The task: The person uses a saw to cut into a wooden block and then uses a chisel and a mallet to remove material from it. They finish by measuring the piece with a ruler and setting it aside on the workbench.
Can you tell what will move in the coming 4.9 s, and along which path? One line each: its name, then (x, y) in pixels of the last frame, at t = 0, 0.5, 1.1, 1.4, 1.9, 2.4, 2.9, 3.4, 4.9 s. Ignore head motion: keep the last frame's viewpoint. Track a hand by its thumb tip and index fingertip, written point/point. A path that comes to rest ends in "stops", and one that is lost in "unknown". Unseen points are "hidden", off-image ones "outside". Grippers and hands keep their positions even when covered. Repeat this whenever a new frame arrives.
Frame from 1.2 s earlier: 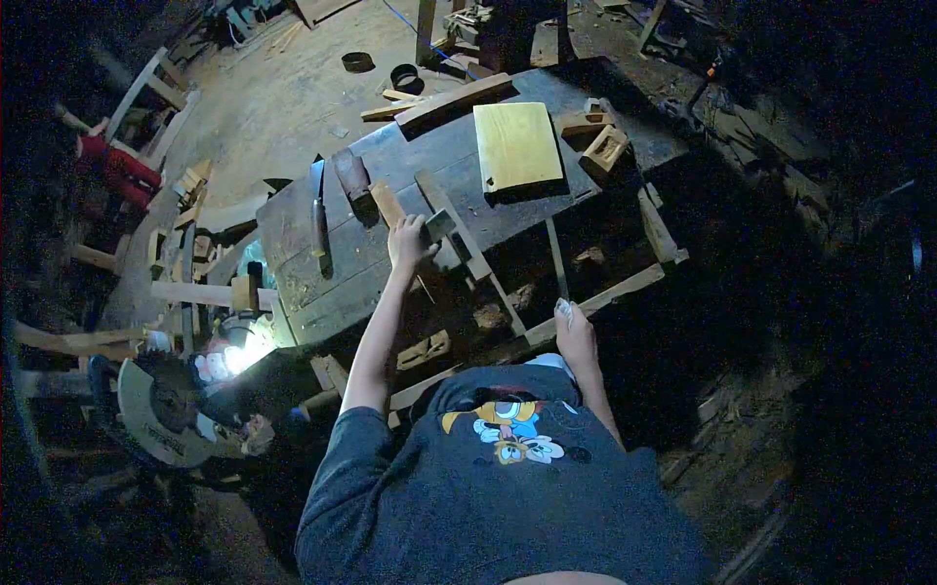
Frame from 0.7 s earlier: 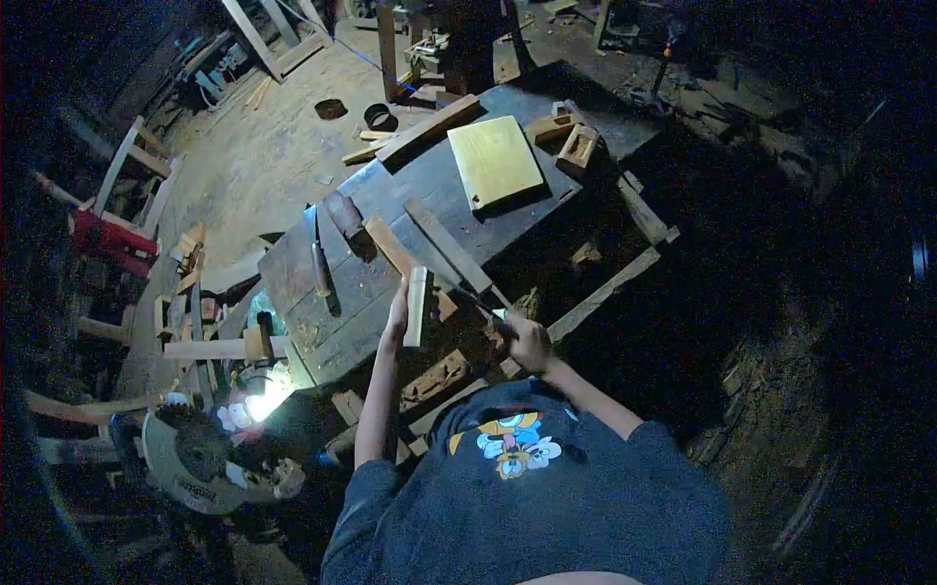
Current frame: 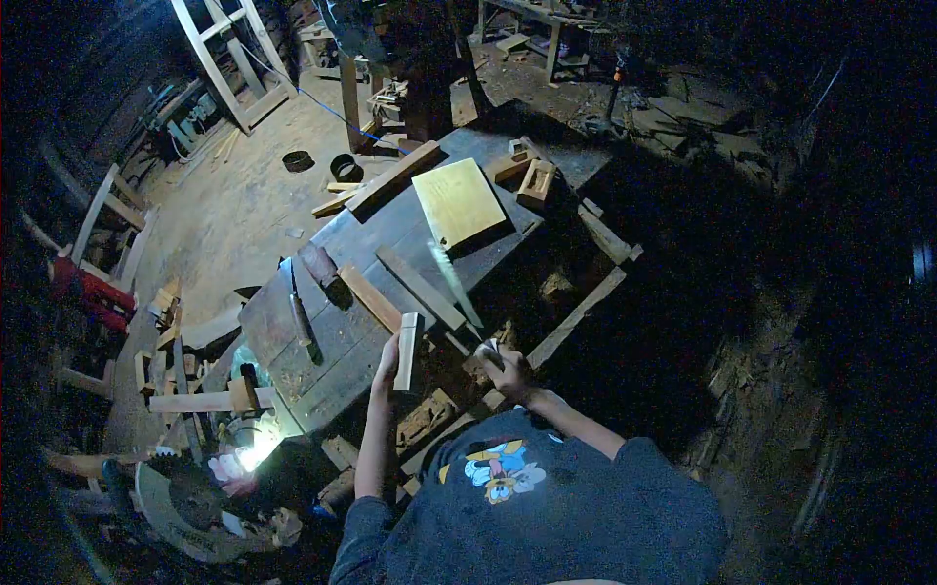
short pale wooden block: (408, 351) (446, 347) (457, 346) (454, 335) (459, 333) (439, 323) (327, 350) (273, 341) (263, 332)
thin metal saw blade with wrapped handle: (466, 307) (462, 306) (468, 296) (474, 288) (494, 283) (476, 290) (472, 305) (449, 314) (470, 314)
long orange-brown wooden block: (373, 301) (373, 301) (373, 301) (373, 301) (373, 301) (373, 301) (373, 301) (373, 301) (329, 307)
left hand: (406, 340)/(420, 328) (437, 345)/(449, 348) (459, 353)/(458, 360) (456, 344)/(451, 345) (445, 342)/(440, 343) (452, 356)/(429, 326) (338, 353)/(343, 354) (287, 342)/(285, 347) (405, 332)/(366, 321)
right hand: (481, 362)/(480, 352) (470, 350)/(476, 348) (468, 352)/(470, 344) (468, 342)/(467, 337) (473, 318)/(480, 321) (461, 302)/(466, 311) (477, 318)/(470, 335) (455, 344)/(461, 357) (477, 344)/(479, 345)

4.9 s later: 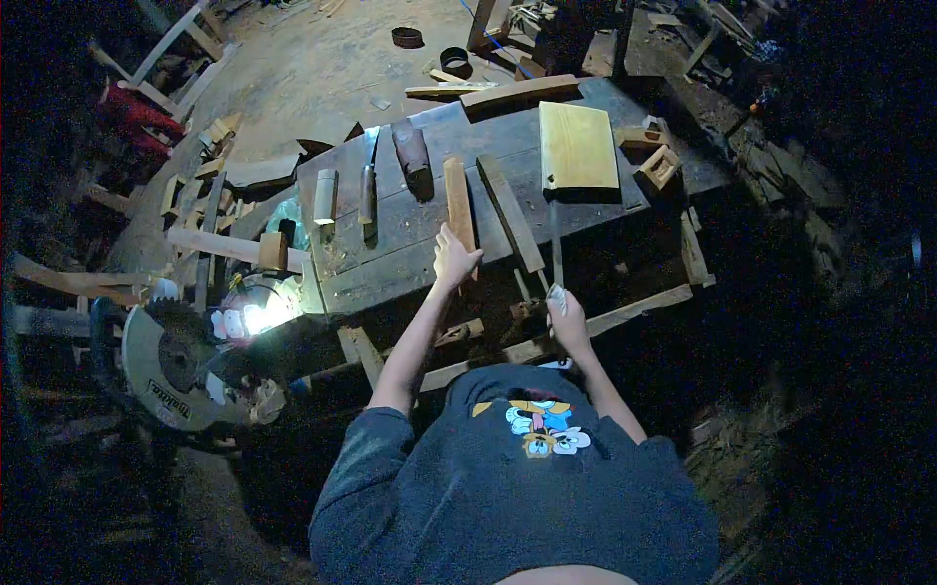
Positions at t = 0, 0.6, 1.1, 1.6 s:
thin metal saw blade with wrapped handle: (558, 266) (540, 260) (539, 222) (531, 217)
left hand: (479, 252)/(443, 225) (474, 265)/(439, 248) (472, 270)/(439, 263) (455, 262)/(440, 255)
right hand: (552, 299)/(552, 301) (539, 288)/(541, 282) (516, 258)/(541, 240) (519, 259)/(539, 237)

